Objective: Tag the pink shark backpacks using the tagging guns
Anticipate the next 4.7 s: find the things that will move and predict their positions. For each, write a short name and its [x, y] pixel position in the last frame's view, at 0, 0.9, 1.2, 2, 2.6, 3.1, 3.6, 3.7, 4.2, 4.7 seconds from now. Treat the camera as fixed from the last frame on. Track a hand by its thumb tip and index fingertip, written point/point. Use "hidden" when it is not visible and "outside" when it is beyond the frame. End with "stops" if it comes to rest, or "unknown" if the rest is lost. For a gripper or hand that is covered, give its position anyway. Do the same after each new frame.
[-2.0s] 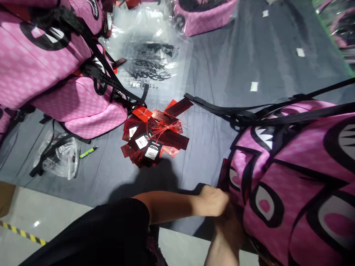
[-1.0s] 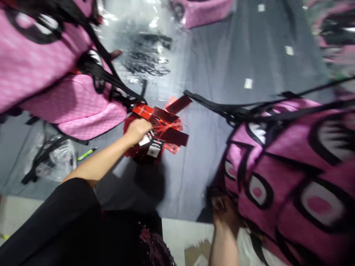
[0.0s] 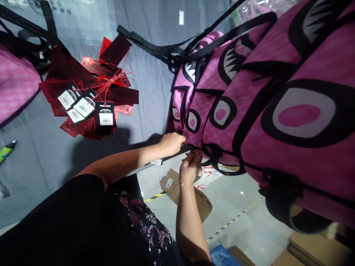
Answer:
red and black hang tag: [171, 154] [170, 156] [172, 158] [170, 140] [171, 136] [166, 135] [166, 135] [168, 136] [169, 137] [172, 140]
left hand: [180, 143]/[183, 147] [179, 156]/[180, 148] [176, 144]/[177, 141] [186, 146]/[185, 147] [181, 146]/[183, 147] [179, 146]/[180, 146] [181, 148]/[182, 146] [181, 148]/[183, 146] [180, 148]/[180, 150] [180, 149]/[182, 151]
right hand: [191, 156]/[192, 151] [205, 157]/[204, 156] [205, 153]/[201, 155] [192, 148]/[188, 145] [188, 150]/[184, 149] [184, 150]/[182, 150] [183, 149]/[181, 150] [183, 149]/[182, 151] [185, 150]/[182, 151] [186, 151]/[184, 150]

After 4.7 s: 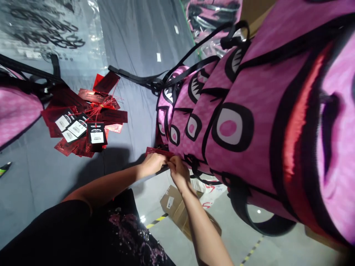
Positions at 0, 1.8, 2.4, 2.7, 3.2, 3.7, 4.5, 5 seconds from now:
red and black hang tag: [157, 153] [147, 152] [149, 154] stops
red and black hang tag: [107, 83] [107, 83] [107, 83] [111, 80] [100, 79] [164, 158] [169, 161] [161, 161]
right hand: [170, 162]/[169, 162] [172, 159]/[174, 159] [172, 159]/[173, 158] [171, 163]/[171, 159] [173, 168]/[172, 163] [183, 171]/[190, 163] [197, 170]/[196, 170] [186, 163]/[184, 162]

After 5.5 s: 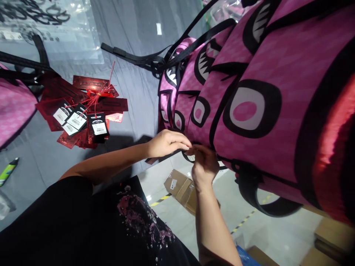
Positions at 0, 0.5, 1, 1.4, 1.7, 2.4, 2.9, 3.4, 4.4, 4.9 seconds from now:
red and black hang tag: [172, 151] [172, 153] [168, 154] hidden hidden hidden [152, 168] [154, 168] [156, 166] [160, 166]
left hand: [188, 145]/[190, 148] [182, 145]/[182, 148] [180, 145]/[180, 145] [177, 145]/[179, 146] [178, 145]/[180, 144] [184, 150]/[182, 146] [185, 151]/[183, 148] [184, 151]/[181, 149] [182, 149]/[181, 150] [183, 148]/[186, 145]
right hand: [196, 150]/[190, 145] [190, 151]/[185, 151] [186, 152]/[181, 151] [185, 149]/[182, 150] [183, 149]/[181, 149] [185, 149]/[190, 147] [185, 148]/[190, 147] [185, 148]/[190, 148] [185, 148]/[189, 148] [188, 148]/[192, 148]

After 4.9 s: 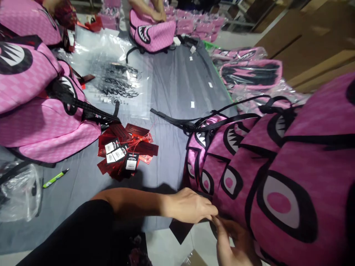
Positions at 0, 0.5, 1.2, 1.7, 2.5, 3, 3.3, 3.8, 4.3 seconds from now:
red and black hang tag: [182, 228] [191, 209] [191, 209] hidden hidden hidden hidden hidden hidden
red and black hang tag: [137, 131] [142, 129] [183, 190] [204, 229] [226, 252] [223, 251] [237, 262] [213, 261] [221, 252]
left hand: [212, 218]/[215, 215] [157, 125]/[153, 124] [201, 186]/[209, 189] [214, 216]/[225, 222] [245, 242]/[255, 251] [244, 247]/[247, 256] outside [224, 259]/[265, 256] [246, 258]/[246, 261]
right hand: [218, 221]/[223, 222] [216, 220]/[215, 215] outside outside outside outside outside outside outside

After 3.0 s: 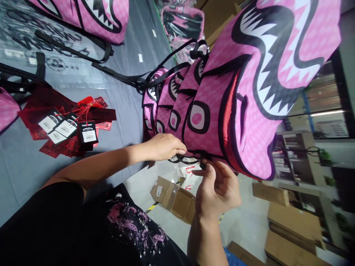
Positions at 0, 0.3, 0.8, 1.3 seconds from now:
red and black hang tag: [173, 158] [180, 159] [168, 165] [172, 157]
left hand: [183, 151]/[184, 155] [193, 153]/[190, 157] [173, 162]/[191, 149] [183, 153]/[183, 155]
right hand: [208, 167]/[216, 159] [203, 165]/[203, 165] [219, 169]/[223, 169] [202, 167]/[199, 159]

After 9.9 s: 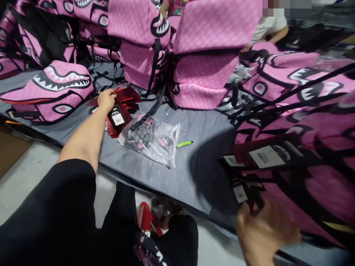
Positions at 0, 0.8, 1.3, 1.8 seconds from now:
green pen: [185, 143] [197, 148] [181, 154] [166, 160]
clear plastic bag of small parts: [151, 139] [151, 139] [159, 146] [167, 154]
right hand: [239, 203]/[246, 195] [192, 150]/[193, 147] unknown

